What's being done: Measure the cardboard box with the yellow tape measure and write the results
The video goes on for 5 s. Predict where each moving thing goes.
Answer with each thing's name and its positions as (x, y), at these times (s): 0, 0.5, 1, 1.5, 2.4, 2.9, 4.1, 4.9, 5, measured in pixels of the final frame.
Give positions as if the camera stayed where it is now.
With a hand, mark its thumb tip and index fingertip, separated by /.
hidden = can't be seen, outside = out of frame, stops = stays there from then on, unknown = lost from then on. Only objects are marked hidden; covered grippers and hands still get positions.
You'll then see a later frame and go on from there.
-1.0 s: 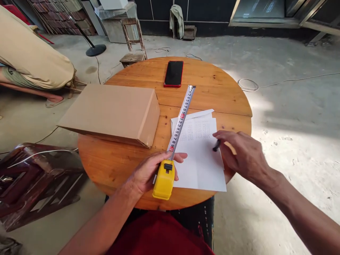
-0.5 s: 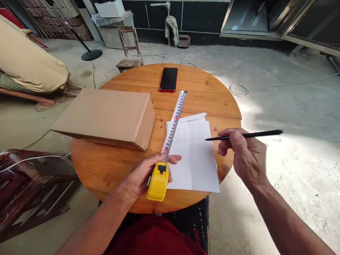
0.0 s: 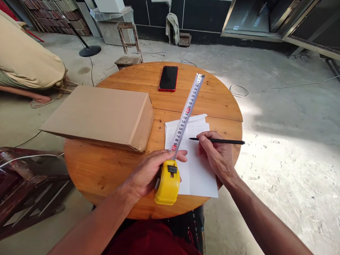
yellow tape measure: (168, 183) (165, 175) stops
black pen: (218, 141) (219, 145) (215, 147) (213, 147) (216, 146) (215, 147) (218, 145) stops
right hand: (201, 137)/(199, 141) (201, 141)/(199, 146) (198, 143)/(196, 147) (196, 144)/(194, 147) (200, 142)/(198, 146) (199, 143)/(196, 147) (201, 141)/(199, 145) stops

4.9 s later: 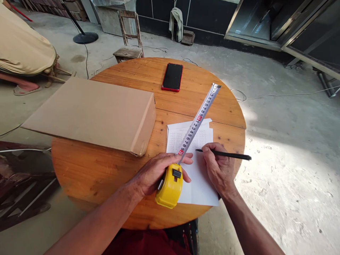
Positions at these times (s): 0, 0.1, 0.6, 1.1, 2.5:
black pen: (224, 154) (226, 154) (225, 154) (230, 154) (231, 156)

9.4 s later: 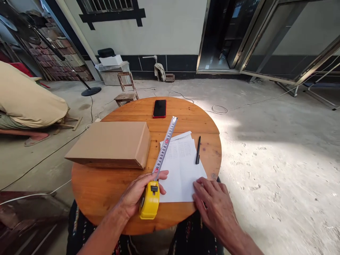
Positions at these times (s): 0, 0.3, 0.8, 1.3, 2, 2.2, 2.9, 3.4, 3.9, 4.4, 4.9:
yellow tape measure: (150, 200) (150, 200) (148, 204) outside (64, 185) (60, 190) (30, 223) outside outside (43, 254) (55, 252)
brown cardboard box: (112, 144) (112, 144) (112, 144) (112, 144) (112, 146) (111, 147) (108, 155) (115, 154) stops
left hand: (158, 173)/(166, 177) (158, 172)/(167, 178) (155, 176)/(165, 181) (100, 209)/(116, 212) (48, 166)/(72, 159) (46, 168)/(71, 161) unknown
right hand: (199, 193)/(193, 185) (201, 181)/(194, 174) (187, 186)/(182, 178) (185, 183)/(180, 174) (124, 144)/(132, 135) (123, 147)/(131, 136) (129, 150)/(136, 138) (131, 148)/(139, 136) (135, 147)/(143, 133) (140, 146)/(149, 134) (140, 145)/(148, 133)

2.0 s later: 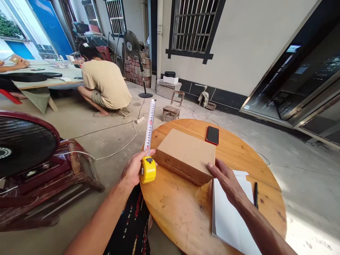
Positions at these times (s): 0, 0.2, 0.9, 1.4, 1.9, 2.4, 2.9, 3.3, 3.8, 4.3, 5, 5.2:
yellow tape measure: (148, 170) (147, 172) (141, 191) (135, 213) (150, 222) (162, 225) (163, 228) (145, 203) (136, 181) (136, 167) (137, 145) (141, 141)
brown cardboard box: (186, 156) (185, 156) (184, 162) (188, 164) (188, 164) (188, 164) (188, 164) (187, 164) (189, 160) (186, 163) stops
right hand: (211, 163)/(207, 155) (209, 165)/(207, 156) (218, 171)/(213, 161) (219, 170)/(214, 159) (219, 170)/(215, 158) (220, 171)/(217, 160) (218, 169)/(216, 158) (219, 161)/(217, 154) (219, 176)/(220, 159) (215, 183)/(216, 166) (220, 171)/(218, 157) (217, 168)/(217, 154)

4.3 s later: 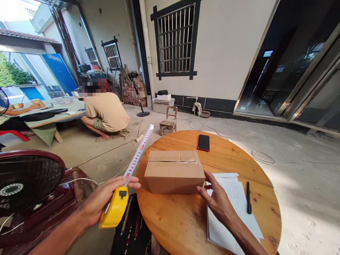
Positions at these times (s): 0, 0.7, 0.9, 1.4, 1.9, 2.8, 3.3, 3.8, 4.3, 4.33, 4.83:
yellow tape measure: (128, 181) (126, 161) (130, 158) (133, 156) (128, 160) (120, 162) (115, 161) (117, 237) (125, 247) (125, 248) (122, 253)
right hand: (200, 186)/(201, 170) (199, 174)/(200, 161) (197, 171)/(199, 159) (197, 173)/(200, 157) (195, 172)/(197, 157) (194, 171)/(197, 157) (194, 171)/(201, 154) (190, 182)/(185, 150) (182, 182)/(185, 156) stops

